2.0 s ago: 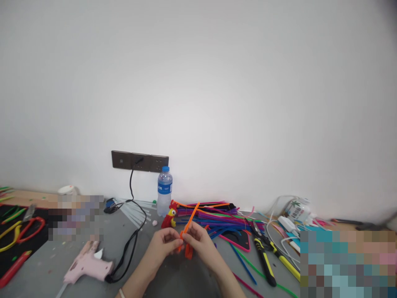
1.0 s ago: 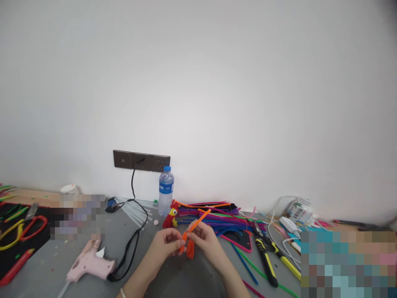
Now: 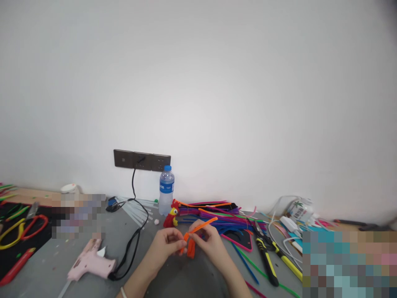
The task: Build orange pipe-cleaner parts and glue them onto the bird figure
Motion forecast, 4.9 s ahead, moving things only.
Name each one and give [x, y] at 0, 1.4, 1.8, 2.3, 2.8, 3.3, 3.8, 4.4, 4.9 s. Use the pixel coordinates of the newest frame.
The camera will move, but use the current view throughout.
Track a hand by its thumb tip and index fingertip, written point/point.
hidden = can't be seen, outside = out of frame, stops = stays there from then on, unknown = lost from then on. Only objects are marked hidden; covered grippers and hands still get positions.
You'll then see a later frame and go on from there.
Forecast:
orange pipe cleaner: [193, 231] [195, 233] [191, 235] [189, 235] [187, 238] [192, 234] [191, 228] [191, 242] [190, 248]
left hand: [189, 241]/[183, 244] [184, 237]/[182, 244] [185, 234]/[179, 242] [178, 226]/[174, 236] [176, 225]/[174, 234] [183, 237]/[186, 232] [182, 235]/[184, 231] [189, 241]/[188, 250] [195, 260]/[194, 264]
right hand: [189, 233]/[190, 235] [190, 231]/[191, 237] [186, 235]/[186, 236] [182, 235]/[187, 239] [180, 236]/[183, 237] [187, 231]/[191, 236] [189, 228]/[189, 230] [188, 242]/[190, 245] [186, 247]/[186, 248]

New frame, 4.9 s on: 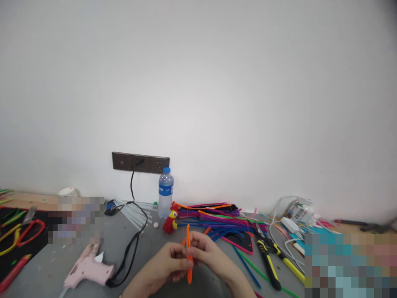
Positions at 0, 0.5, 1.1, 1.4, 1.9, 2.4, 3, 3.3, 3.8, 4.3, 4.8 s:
orange pipe cleaner: [189, 252] [190, 248] [189, 243] [191, 249] [190, 255] [189, 239] [178, 239] [179, 238] [182, 233] [182, 237] [182, 239]
left hand: [195, 264]/[194, 268] [193, 251]/[189, 260] [191, 244]/[185, 252] [190, 251]/[188, 261] [190, 260]/[186, 262] [186, 240]/[184, 251] [178, 230]/[179, 235] [176, 228]/[176, 231] [178, 231]/[178, 228] [179, 237]/[179, 240] [179, 236]/[178, 240]
right hand: [186, 251]/[185, 252] [188, 244]/[190, 245] [188, 241]/[189, 242] [190, 250]/[189, 253] [189, 257]/[188, 258] [187, 237]/[188, 239] [181, 239]/[182, 249] [176, 243]/[176, 245] [183, 234]/[183, 237] [184, 238]/[185, 240] [186, 233]/[186, 240]

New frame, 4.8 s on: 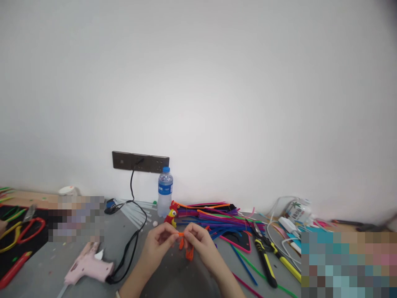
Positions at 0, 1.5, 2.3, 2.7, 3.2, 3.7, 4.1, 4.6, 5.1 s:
orange pipe cleaner: [181, 238] [184, 234] [184, 246] [184, 254] [182, 248] [180, 238] [178, 237] stops
left hand: [178, 234]/[177, 239] [184, 238]/[179, 243] [184, 243]/[181, 249] [188, 252]/[185, 254] [185, 241]/[180, 249] [179, 232]/[178, 238] [178, 231]/[176, 236] [176, 230]/[177, 232] [177, 230]/[178, 231]
right hand: [184, 231]/[185, 239] [187, 227]/[188, 232] [183, 243]/[184, 244] [183, 246]/[183, 249] [182, 234]/[182, 238] [184, 236]/[179, 235] [184, 235]/[179, 234] [183, 237]/[178, 240] [181, 239]/[175, 242]

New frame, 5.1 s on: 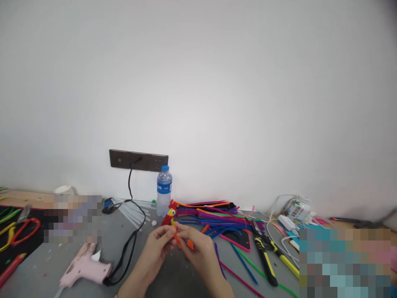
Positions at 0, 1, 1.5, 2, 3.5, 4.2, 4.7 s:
orange pipe cleaner: [176, 235] [180, 235] [181, 237] [182, 236] [192, 229] [188, 235] [191, 236]
thick orange pipe-cleaner piece: [190, 245] [190, 245] [190, 245] [190, 245] [183, 232] [183, 233] [171, 229]
left hand: [176, 229]/[178, 230] [179, 230]/[175, 236] [180, 237]/[181, 240] [178, 236]/[180, 242] [180, 236]/[185, 229] [186, 236]/[184, 233] [175, 224]/[173, 221]
right hand: [181, 238]/[175, 241] [182, 234]/[179, 240] [184, 234]/[183, 240] [185, 235]/[186, 240] [195, 230]/[196, 232] [188, 232]/[192, 237] [191, 238]/[195, 239]

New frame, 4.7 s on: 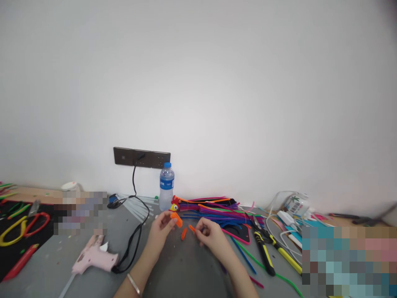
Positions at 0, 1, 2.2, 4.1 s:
pink hot glue gun: [95, 257] [95, 257] [95, 257] [197, 216]
orange pipe cleaner: [192, 229] [185, 225] [184, 227] hidden
left hand: [177, 218]/[175, 216] [182, 221]/[182, 221] [183, 227]/[182, 224] [174, 215]/[172, 211]
right hand: [193, 231]/[197, 233] [184, 224]/[186, 228] [183, 226]/[187, 233] [197, 217]/[182, 222]

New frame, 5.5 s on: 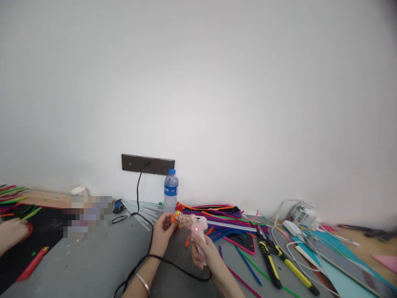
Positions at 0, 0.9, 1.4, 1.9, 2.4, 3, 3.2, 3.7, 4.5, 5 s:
pink hot glue gun: [197, 228] [199, 227] [200, 226] [204, 224] [125, 218] [96, 260] [100, 262] stops
thick orange pipe-cleaner piece: [174, 219] [175, 217] [175, 216] [175, 216] [178, 222] [179, 223] [177, 221] [178, 219] [179, 222] [184, 228]
small folded orange pipe-cleaner piece: [187, 243] [187, 243] [187, 243] [187, 243] [187, 243] [187, 243] [187, 243] [188, 242] [200, 222] [192, 225]
left hand: [179, 220]/[176, 217] [177, 220]/[175, 218] [176, 220]/[174, 217] [176, 220]/[174, 217] [180, 224]/[177, 222] [180, 226]/[178, 223] [180, 224]/[178, 222] [180, 222]/[177, 219] [182, 224]/[179, 220] [187, 232]/[184, 224]
right hand: [193, 231]/[188, 239] [195, 230]/[193, 241] [196, 230]/[193, 238] [205, 227]/[191, 231] [113, 242]/[129, 212] [95, 288]/[105, 249] [124, 279]/[125, 268] [193, 242]/[185, 242] [200, 221]/[201, 227] [193, 224]/[194, 229]

